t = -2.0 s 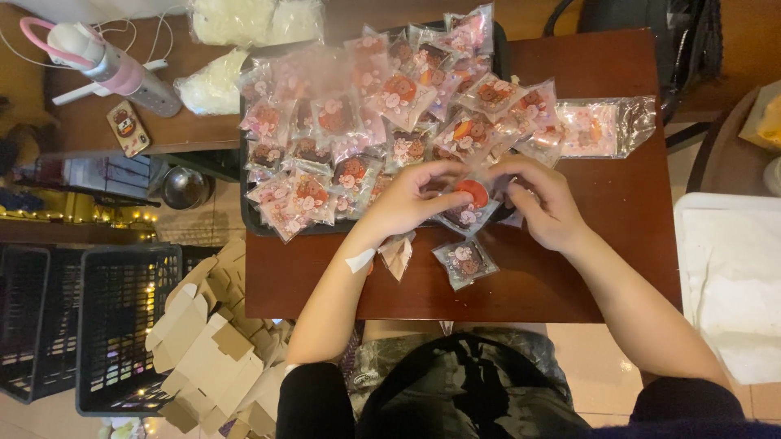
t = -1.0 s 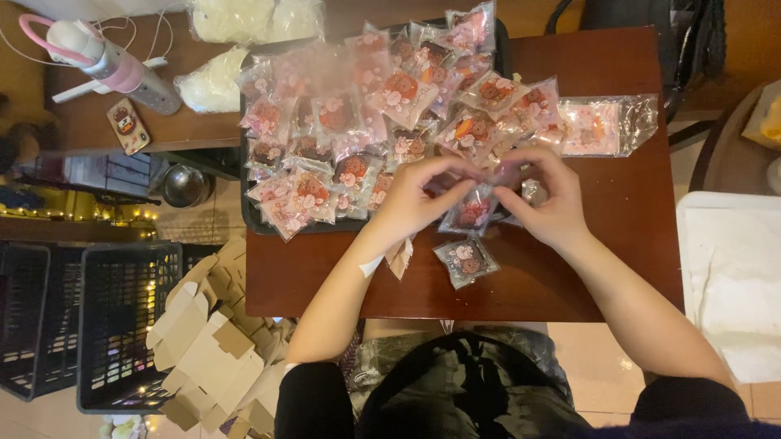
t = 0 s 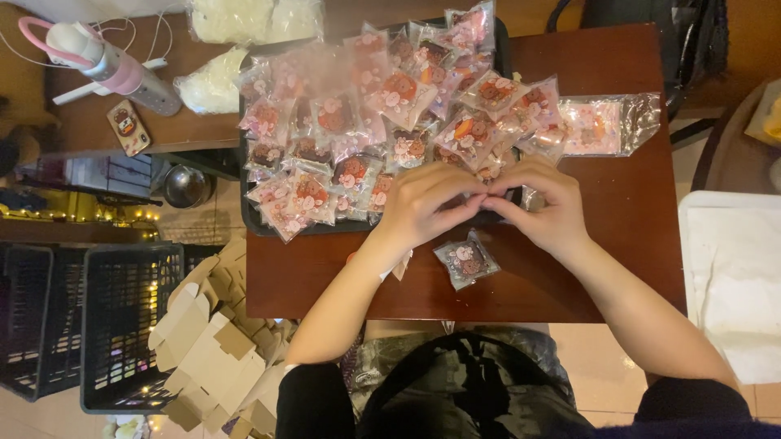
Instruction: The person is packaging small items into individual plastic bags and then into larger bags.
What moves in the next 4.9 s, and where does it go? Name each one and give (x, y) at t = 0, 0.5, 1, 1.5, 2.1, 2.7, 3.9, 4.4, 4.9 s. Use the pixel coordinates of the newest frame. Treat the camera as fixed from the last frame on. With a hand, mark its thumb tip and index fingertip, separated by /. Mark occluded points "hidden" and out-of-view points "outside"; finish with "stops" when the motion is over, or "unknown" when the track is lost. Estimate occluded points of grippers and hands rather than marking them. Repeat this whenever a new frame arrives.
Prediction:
green checkered small plastic bag: (461, 201) (460, 205) (461, 202) (458, 200) (483, 229) (486, 209) (481, 216) (468, 193) (466, 194)
thin clear adhesive backing strip: hidden hidden hidden hidden hidden hidden hidden (538, 146) (556, 146)
left hand: (480, 197)/(479, 188) (480, 197)/(479, 192) (477, 191)/(476, 185) (479, 194)/(476, 186) (485, 204)/(495, 173) (483, 191)/(484, 168) (485, 203)/(495, 189) (457, 165)/(466, 156) (446, 161)/(450, 152)
right hand: (485, 203)/(493, 191) (491, 201)/(498, 194) (484, 207)/(489, 194) (483, 205)/(495, 190) (502, 202)/(511, 194) (512, 176)/(531, 151) (509, 188)/(508, 182) (566, 139)/(564, 140) (589, 131)/(583, 135)

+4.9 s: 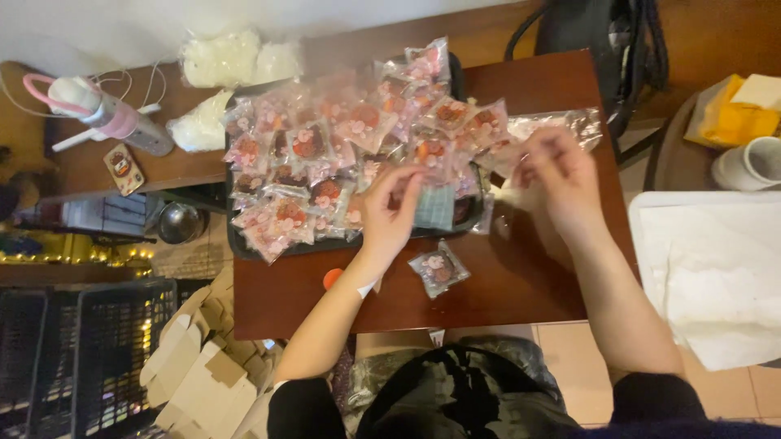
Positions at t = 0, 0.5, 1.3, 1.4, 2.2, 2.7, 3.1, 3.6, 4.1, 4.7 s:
green checkered small plastic bag: (436, 205) (637, 203) (713, 146) (686, 134) (431, 189) (430, 190) (425, 192) (424, 187) (444, 200) (461, 217)
thin clear adhesive backing strip: (512, 156) (683, 179) (774, 149) (775, 135) hidden hidden hidden hidden hidden hidden
left hand: (414, 176)/(418, 167) (619, 179)/(625, 175) (700, 125)/(701, 119) (672, 113)/(674, 108) (416, 184)/(419, 164) (412, 185)/(418, 173) (407, 186)/(413, 182) (411, 191)/(412, 175) (378, 170)/(372, 150) (366, 273)/(340, 257)
right hand: (540, 141)/(535, 144) (706, 200)/(710, 194) outside/(778, 140) (776, 134)/outside (459, 166)/(464, 160) (460, 172)/(458, 169) (461, 178)/(459, 177) (455, 185)/(459, 175) (473, 229)/(468, 227) (465, 185)/(470, 179)

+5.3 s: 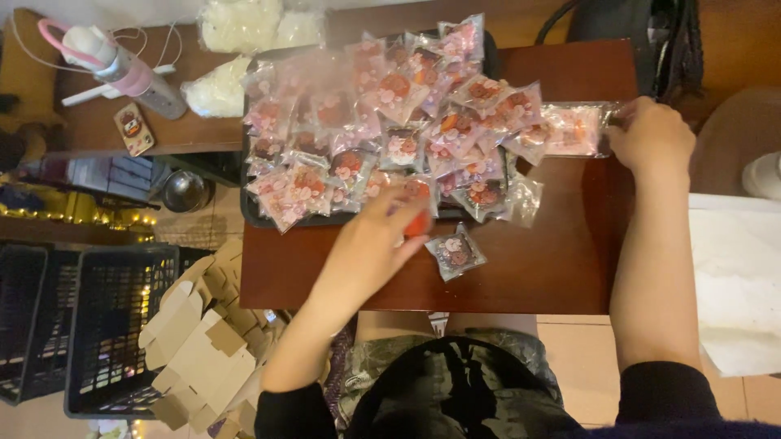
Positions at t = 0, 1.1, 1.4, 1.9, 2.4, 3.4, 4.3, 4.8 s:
orange tealight candle: (416, 224) (519, 235) (520, 228) (470, 148) (454, 154) (479, 160) (472, 174) (462, 179)
pink small plastic bag: hidden (598, 129) (634, 109) (510, 118) (469, 147) (441, 179) (453, 186) (453, 186)
left hand: (424, 239)/(423, 204) (519, 256)/(533, 222) (524, 248)/(538, 209) (478, 174)/(477, 135) (454, 173)/(458, 141) (448, 161)/(389, 100) (462, 192)/(437, 118) (476, 202)/(456, 134)
right hand: (609, 127)/(623, 112) (621, 124)/(628, 117) (663, 96)/(666, 93) (527, 121)/(536, 108) (463, 190)/(469, 175) (479, 178)/(493, 144) (470, 192)/(476, 179) (469, 192)/(473, 183)

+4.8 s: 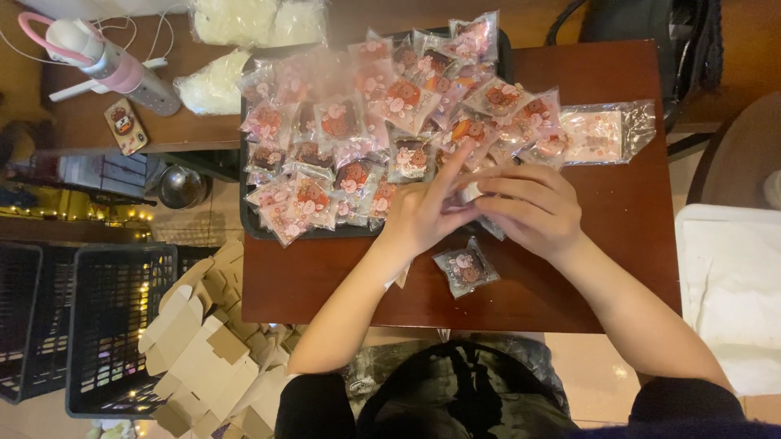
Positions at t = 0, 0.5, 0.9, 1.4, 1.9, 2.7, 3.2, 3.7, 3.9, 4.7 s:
pink small plastic bag: (459, 195) (461, 198) (468, 193) (469, 195) (478, 206) (483, 217) (487, 216) (491, 214) (484, 207) (711, 212)
thin clear adhesive backing strip: hidden hidden hidden hidden hidden hidden hidden (517, 176) (560, 165) outside
left hand: (483, 211)/(464, 143) (486, 214)/(460, 131) (481, 202)/(450, 128) (452, 173)/(453, 141) (466, 184)/(470, 162) (476, 199)/(478, 186) (477, 197)/(481, 185) (477, 199)/(485, 189) (463, 187)/(471, 180) (726, 178)/(736, 179)
right hand: (477, 203)/(481, 195) (494, 198)/(476, 197) (501, 186)/(516, 164) (500, 176)/(503, 169) (487, 188)/(489, 170) (485, 186)/(489, 178) (491, 188)/(494, 182) (529, 172)/(524, 171) (591, 132)/(585, 137) outside

